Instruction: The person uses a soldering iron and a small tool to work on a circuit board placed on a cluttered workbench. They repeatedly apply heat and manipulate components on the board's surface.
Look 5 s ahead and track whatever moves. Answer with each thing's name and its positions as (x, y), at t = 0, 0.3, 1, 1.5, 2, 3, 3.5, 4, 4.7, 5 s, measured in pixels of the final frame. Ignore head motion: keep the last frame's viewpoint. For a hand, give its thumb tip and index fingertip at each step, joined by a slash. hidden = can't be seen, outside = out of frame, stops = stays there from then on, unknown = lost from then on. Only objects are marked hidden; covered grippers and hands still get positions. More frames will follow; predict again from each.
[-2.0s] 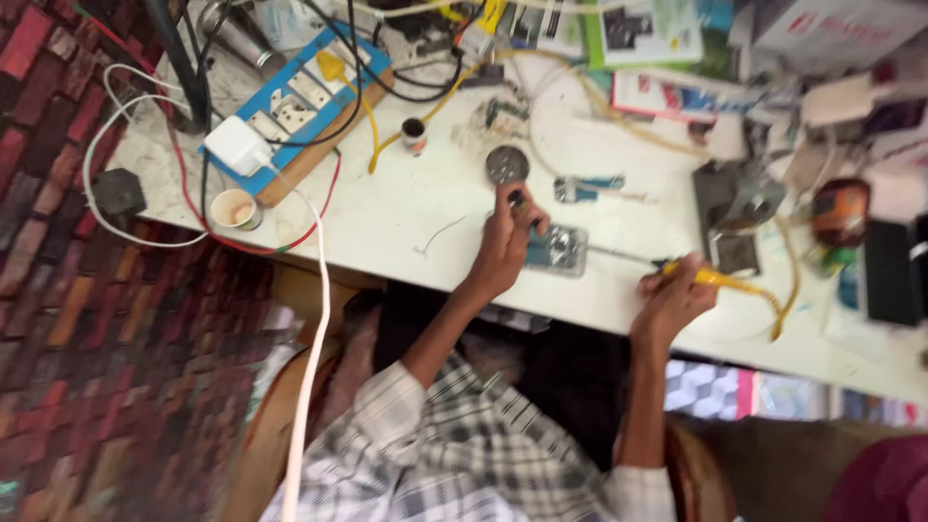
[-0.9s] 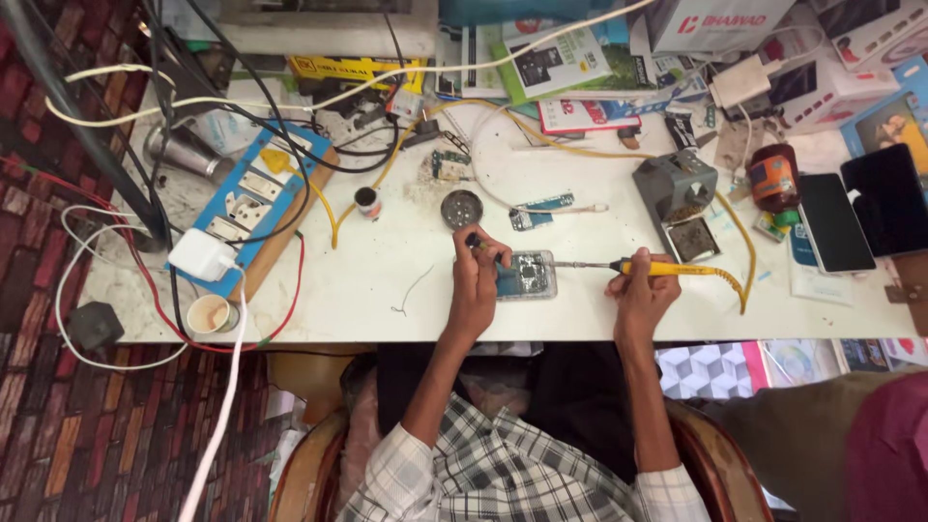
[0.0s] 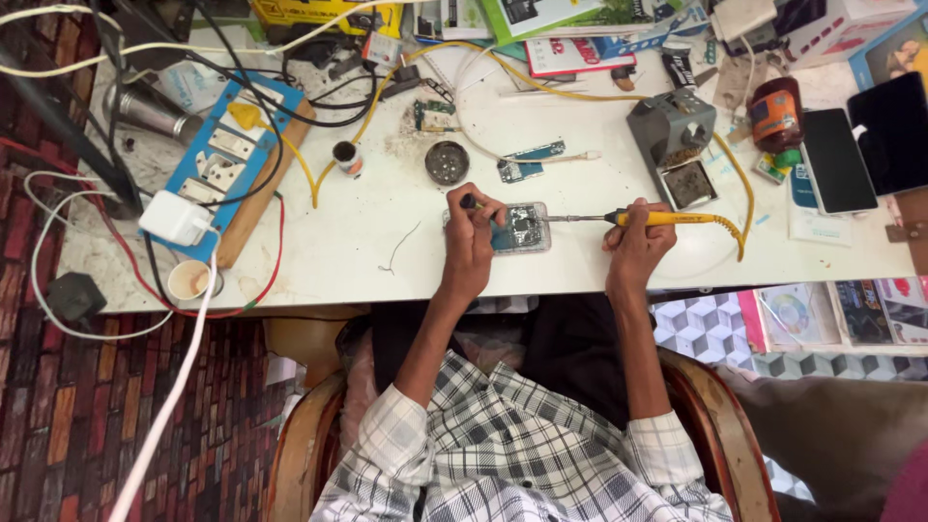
right hand: (642, 201)/(634, 217) (645, 198)/(631, 213) (639, 195)/(625, 211) (642, 196)/(629, 211) (646, 198)/(636, 215) (642, 200)/(629, 218) (637, 194)/(630, 205) (630, 183)/(626, 200) (633, 186)/(629, 204) (644, 190)/(637, 210)

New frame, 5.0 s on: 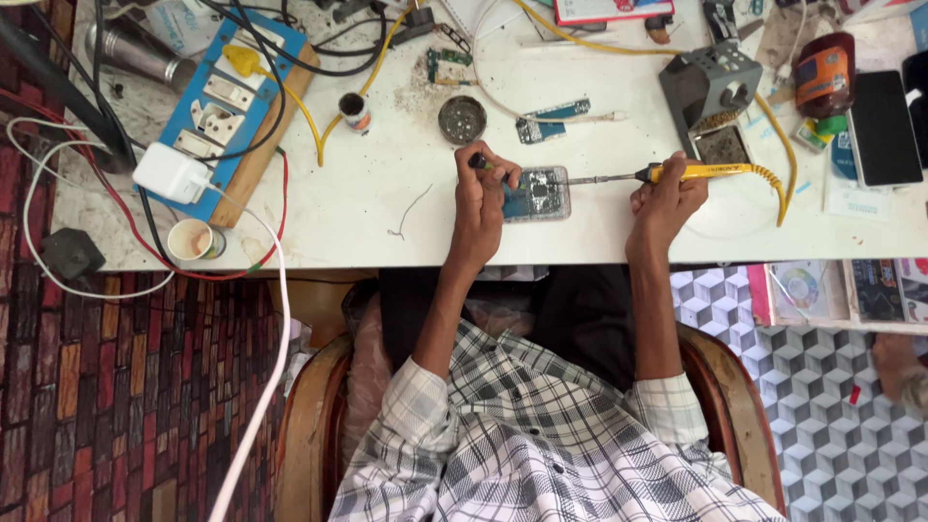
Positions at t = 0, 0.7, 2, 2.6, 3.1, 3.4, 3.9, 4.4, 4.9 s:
yellow soldering iron: (652, 174) (677, 179) (671, 190) (673, 189) (672, 193) (677, 191) (654, 183) stops
right hand: (683, 153)/(672, 175) (718, 166)/(684, 167) (703, 175)/(682, 183) (712, 174)/(681, 182) (700, 176)/(682, 185) (711, 176)/(693, 183) (683, 163)/(666, 181) (676, 163)/(663, 178) (673, 160)/(661, 177)

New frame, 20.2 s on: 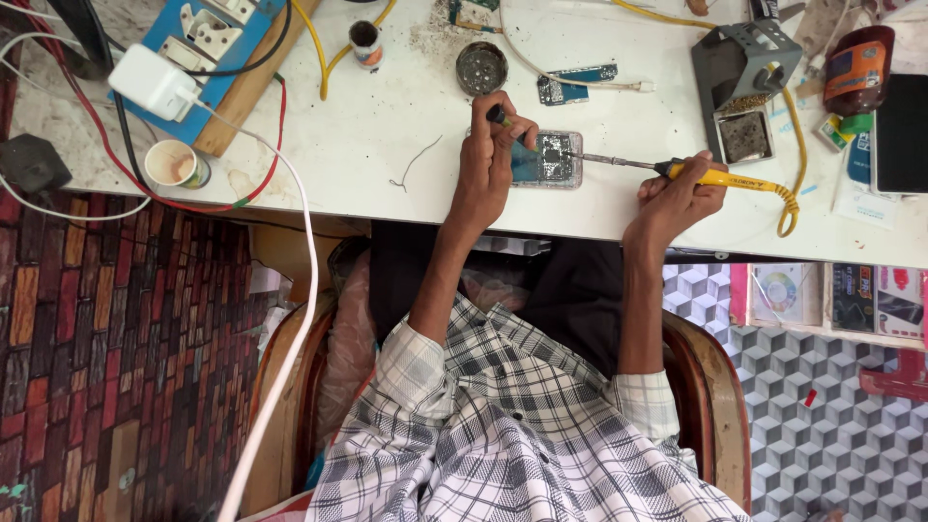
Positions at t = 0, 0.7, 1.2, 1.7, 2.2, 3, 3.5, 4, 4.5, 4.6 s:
yellow soldering iron: (676, 171) (667, 177) (664, 188) (669, 191) (673, 190) (669, 194) (678, 157) (680, 108) (684, 144) (684, 155)
right hand: (711, 153)/(689, 172) (699, 159)/(677, 178) (698, 172)/(677, 188) (706, 177)/(682, 191) (709, 175)/(683, 189) (701, 177)/(681, 192) (711, 124)/(700, 144) (711, 72)/(702, 102) (723, 118)/(699, 143) (723, 132)/(698, 155)

